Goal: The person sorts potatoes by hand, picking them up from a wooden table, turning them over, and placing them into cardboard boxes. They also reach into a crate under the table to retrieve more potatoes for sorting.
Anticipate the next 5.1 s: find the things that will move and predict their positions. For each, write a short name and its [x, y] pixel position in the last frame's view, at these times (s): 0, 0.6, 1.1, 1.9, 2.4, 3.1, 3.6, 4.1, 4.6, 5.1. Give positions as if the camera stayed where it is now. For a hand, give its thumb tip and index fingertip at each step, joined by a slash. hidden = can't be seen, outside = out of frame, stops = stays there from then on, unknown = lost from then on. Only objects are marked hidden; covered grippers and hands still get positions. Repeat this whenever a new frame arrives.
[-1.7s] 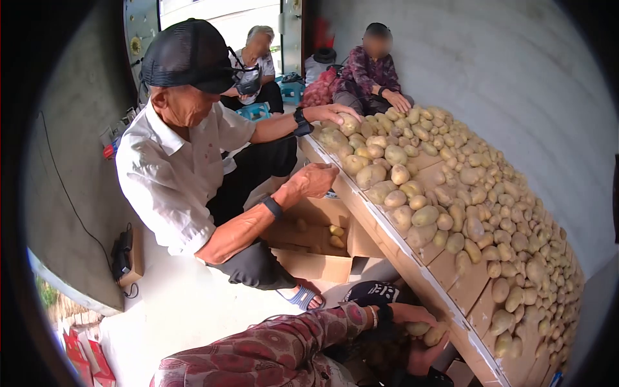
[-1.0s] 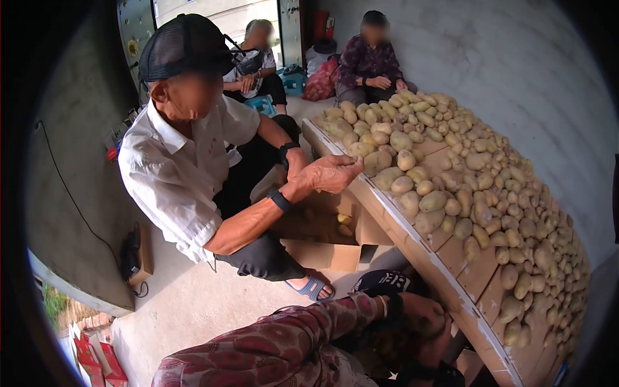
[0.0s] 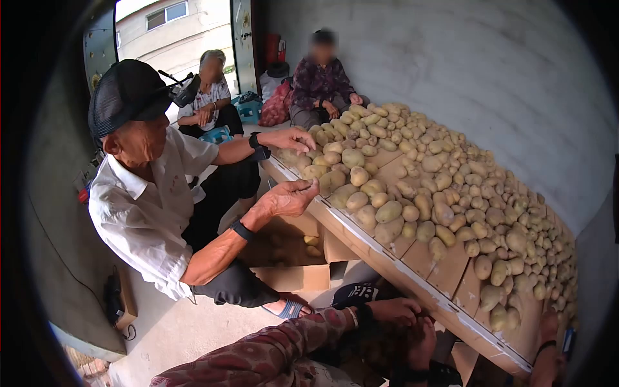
left hand: [414, 318]/[419, 313] [415, 320]/[420, 315] [415, 320]/[420, 314] [412, 315]/[417, 313] [413, 318]/[419, 317] [371, 190]/[370, 188] [395, 255]/[387, 253] [269, 231]/[316, 264] [418, 289]/[419, 316] [391, 271]/[385, 273]
right hand: [427, 325]/[426, 319] [423, 325]/[422, 320] [421, 326]/[420, 321] [441, 321]/[434, 318] [438, 322]/[436, 320] [447, 323]/[440, 332] [440, 323]/[435, 332] [439, 322]/[434, 328] [439, 324]/[432, 332] [448, 282]/[447, 281]

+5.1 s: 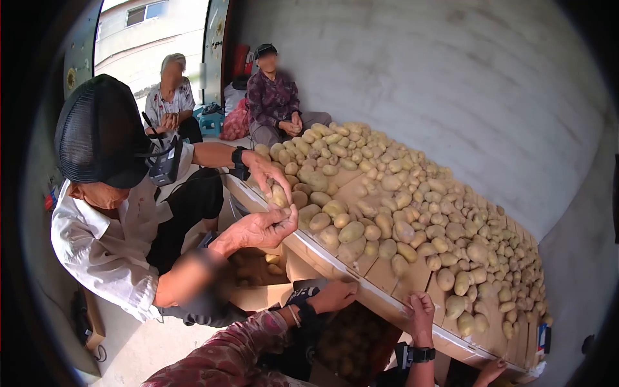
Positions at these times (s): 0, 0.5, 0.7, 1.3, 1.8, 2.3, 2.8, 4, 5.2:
left hand: [357, 291]/[352, 293] [356, 296]/[351, 293] [353, 298]/[355, 295] [353, 299]/[354, 293] [374, 299]/[381, 286] [396, 297]/[408, 280] [402, 298]/[410, 279] [400, 293]/[406, 271] [393, 290]/[401, 268]
right hand: [414, 298]/[412, 296] [412, 226]/[420, 218] [396, 229]/[404, 221] [397, 229]/[400, 229] [398, 240]/[402, 240] [403, 265]/[407, 258] [434, 259]/[436, 257] [418, 230]/[425, 236] [416, 242]/[417, 238]

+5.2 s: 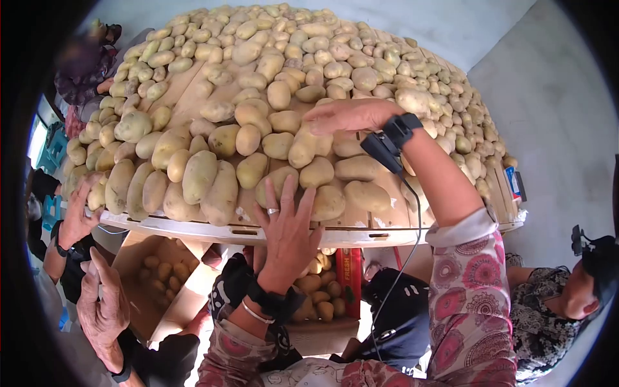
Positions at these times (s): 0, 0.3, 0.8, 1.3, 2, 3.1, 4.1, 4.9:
long yellow potato with dark spot: [368, 196] [366, 197] [388, 256] [346, 281] [305, 301] [314, 304] hidden hidden
left hand: [317, 228]/[310, 188] [286, 226]/[277, 195] [249, 288]/[248, 280] [345, 310]/[334, 294] [312, 286]/[287, 265] [325, 320]/[308, 298] [285, 288]/[293, 280] [334, 223]/[345, 199]
right hand: [316, 132]/[313, 118] [372, 204]/[381, 182] [406, 244]/[388, 234] [366, 251]/[341, 256] [363, 369]/[351, 326] [353, 287]/[327, 297] [338, 290]/[333, 287] [356, 295]/[354, 286]

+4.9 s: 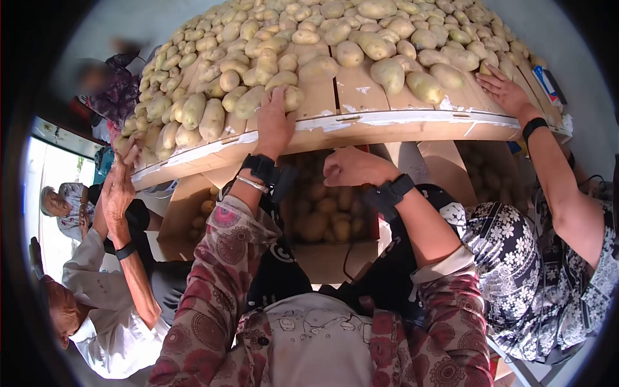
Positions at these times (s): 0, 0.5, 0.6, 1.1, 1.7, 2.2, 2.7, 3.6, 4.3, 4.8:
plump oval yellow potato: [290, 98] [278, 165] [282, 195] [331, 216] hidden hidden hidden hidden hidden hidden
large greenish potato: [250, 102] [250, 102] [250, 102] [250, 102] [250, 102] [250, 102] [249, 96] [249, 112] [258, 126] [263, 119]
left hand: [292, 112]/[288, 87] [264, 157]/[275, 151] [267, 177]/[278, 177] [252, 172]/[257, 172] [252, 176]/[256, 178] [255, 161]/[253, 156] [258, 109]/[246, 88] [239, 115]/[234, 112] [256, 134]/[245, 125] [257, 123]/[258, 117]
right hand: [328, 182]/[331, 177] [298, 154]/[289, 138] [275, 191]/[272, 174] [315, 206]/[327, 208] [314, 226]/[318, 222] [306, 201]/[308, 195] [315, 200]/[315, 194] [294, 197]/[294, 189] [272, 122]/[260, 143] [274, 123]/[267, 139]

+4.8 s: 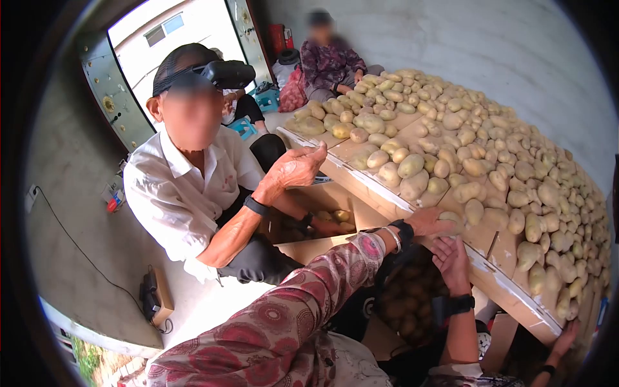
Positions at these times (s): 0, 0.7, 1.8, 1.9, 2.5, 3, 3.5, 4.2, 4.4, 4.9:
large greenish potato: [450, 223] [458, 237] [438, 277] [436, 276] [435, 273] [439, 287] [444, 284] stops
left hand: [453, 227]/[449, 218] [451, 250]/[458, 226] [390, 219]/[392, 224] [408, 228]/[408, 232] [425, 240]/[441, 256] [444, 271]/[447, 287] [450, 264]/[454, 282] [448, 265]/[457, 268] stops
right hand: [459, 236]/[442, 238] [469, 244]/[452, 249] [452, 263]/[440, 263] [451, 262]/[441, 258] [442, 246]/[435, 247] [509, 287]/[506, 284] [474, 270]/[465, 268] [463, 264]/[452, 268] [464, 262]/[452, 267] [551, 328]/[555, 319]

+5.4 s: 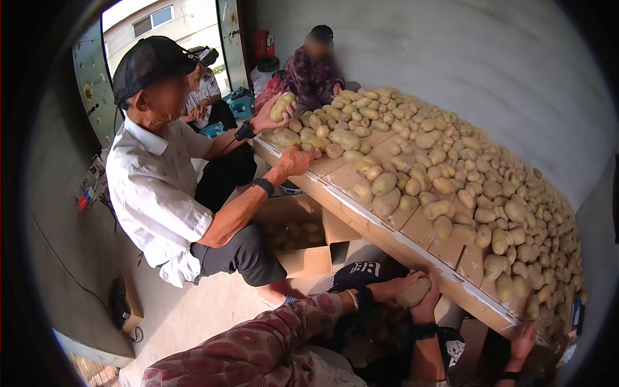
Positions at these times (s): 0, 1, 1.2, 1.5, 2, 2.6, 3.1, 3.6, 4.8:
left hand: [419, 273]/[425, 280] [418, 271]/[427, 274] [420, 273]/[427, 274] [409, 305]/[425, 269] [418, 267]/[425, 281] [421, 277]/[425, 291] [413, 284]/[414, 278] [380, 248]/[386, 249] [396, 266]/[400, 267]
right hand: [524, 330]/[528, 322] [434, 269]/[423, 271] [433, 268]/[423, 271] [432, 267]/[422, 270] [431, 270]/[421, 267] [452, 282]/[441, 278] [423, 285]/[416, 284] [426, 295]/[431, 291] [442, 231]/[450, 221]

